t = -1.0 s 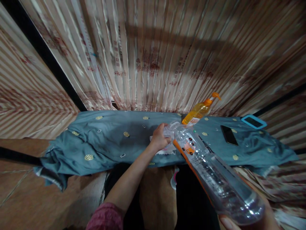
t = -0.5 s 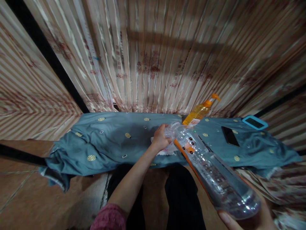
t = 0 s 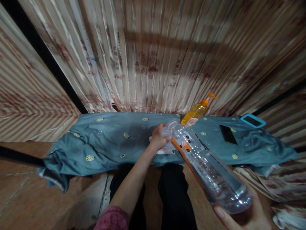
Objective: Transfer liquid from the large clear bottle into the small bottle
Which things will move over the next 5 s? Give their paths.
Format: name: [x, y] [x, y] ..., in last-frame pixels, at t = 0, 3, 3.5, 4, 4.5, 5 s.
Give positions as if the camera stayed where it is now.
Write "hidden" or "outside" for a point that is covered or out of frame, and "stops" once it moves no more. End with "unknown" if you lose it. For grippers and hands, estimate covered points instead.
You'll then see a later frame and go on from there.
large clear bottle with orange label: [209, 168] hidden hidden [205, 164] [203, 160] [203, 159]

